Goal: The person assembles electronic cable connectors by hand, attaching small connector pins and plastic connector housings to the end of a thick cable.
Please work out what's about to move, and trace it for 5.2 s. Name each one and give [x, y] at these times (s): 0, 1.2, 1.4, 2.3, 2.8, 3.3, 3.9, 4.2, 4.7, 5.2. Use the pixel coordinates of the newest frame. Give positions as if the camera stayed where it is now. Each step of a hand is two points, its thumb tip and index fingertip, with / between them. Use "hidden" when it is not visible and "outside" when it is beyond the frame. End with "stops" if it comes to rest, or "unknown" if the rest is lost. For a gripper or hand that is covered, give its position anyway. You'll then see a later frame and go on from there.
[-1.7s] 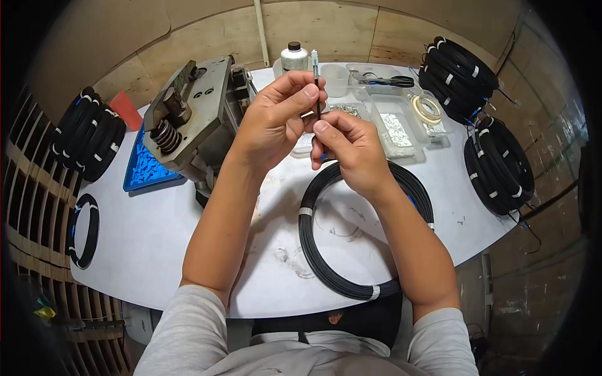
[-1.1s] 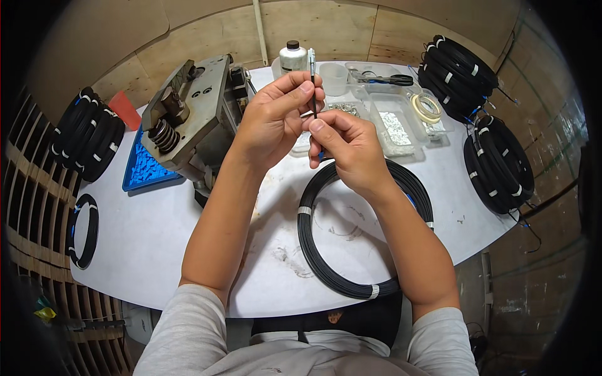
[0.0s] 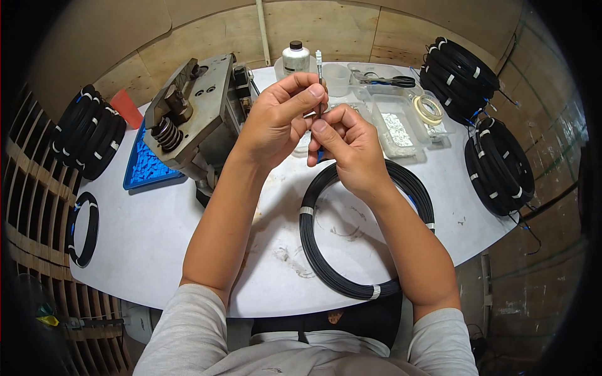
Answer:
left hand: [315, 87]/[322, 85] [324, 92]/[322, 81] [324, 91]/[322, 81] [322, 101]/[323, 79] [320, 101]/[319, 84] [314, 93]/[315, 87] [306, 94]/[310, 88] [308, 102]/[315, 91] [309, 86]/[318, 85] [310, 87]/[318, 83]

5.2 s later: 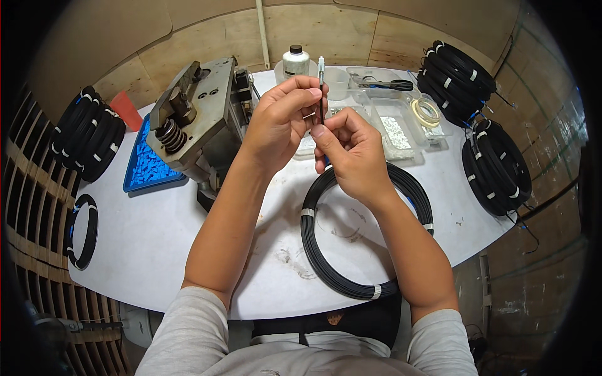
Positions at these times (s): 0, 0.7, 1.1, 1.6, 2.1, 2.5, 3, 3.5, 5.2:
left hand: [313, 90]/[320, 87] [320, 92]/[323, 87] [321, 94]/[323, 88] [320, 95]/[328, 94] [328, 97]/[331, 96] [324, 92]/[327, 94] [322, 90]/[326, 95] [321, 89]/[325, 95] [325, 94]/[327, 96]
right hand: [316, 128]/[324, 136] [320, 128]/[326, 135] [319, 128]/[324, 134] [324, 127]/[317, 136] [328, 123]/[314, 129] [328, 122]/[314, 128] [325, 121]/[315, 128] [326, 122]/[315, 129] [322, 124]/[314, 133]

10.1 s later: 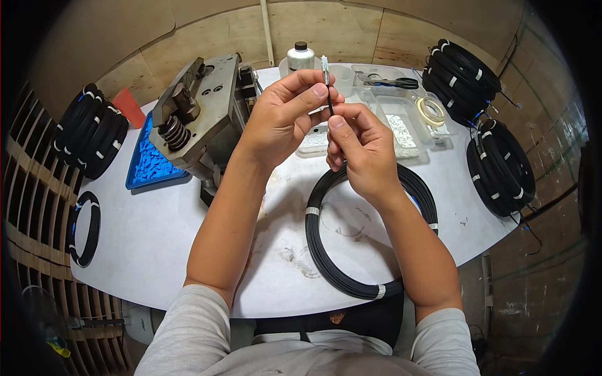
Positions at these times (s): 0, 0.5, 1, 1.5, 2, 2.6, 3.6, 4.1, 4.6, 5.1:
left hand: [319, 87]/[327, 79] [322, 89]/[327, 81] [323, 90]/[329, 84] [324, 89]/[330, 83] [324, 87]/[331, 82] [325, 96]/[338, 81] [329, 94]/[336, 85] [328, 98]/[333, 86] [330, 95]/[339, 83] [331, 95]/[341, 92]

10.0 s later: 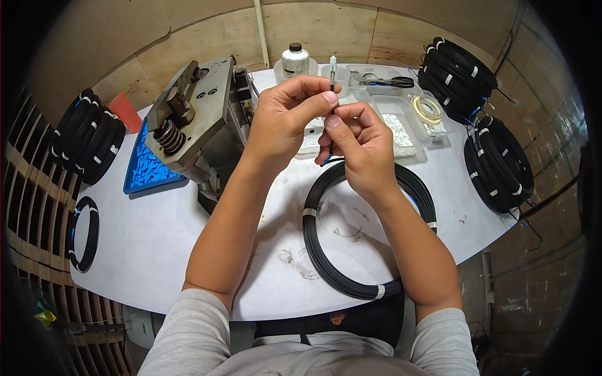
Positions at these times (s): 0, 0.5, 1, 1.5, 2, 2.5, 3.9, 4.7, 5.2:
left hand: [330, 96]/[333, 89] [330, 97]/[337, 91] [338, 99]/[335, 96] [336, 98]/[331, 94] [337, 99]/[332, 95] [339, 98]/[337, 96] [331, 96]/[335, 98] [334, 98]/[339, 100] [335, 98]/[340, 97]
right hand: [329, 118]/[329, 119] [329, 118]/[332, 120] [326, 121]/[329, 124] [328, 119]/[321, 125] [329, 120]/[326, 126] [331, 121]/[330, 126] stops

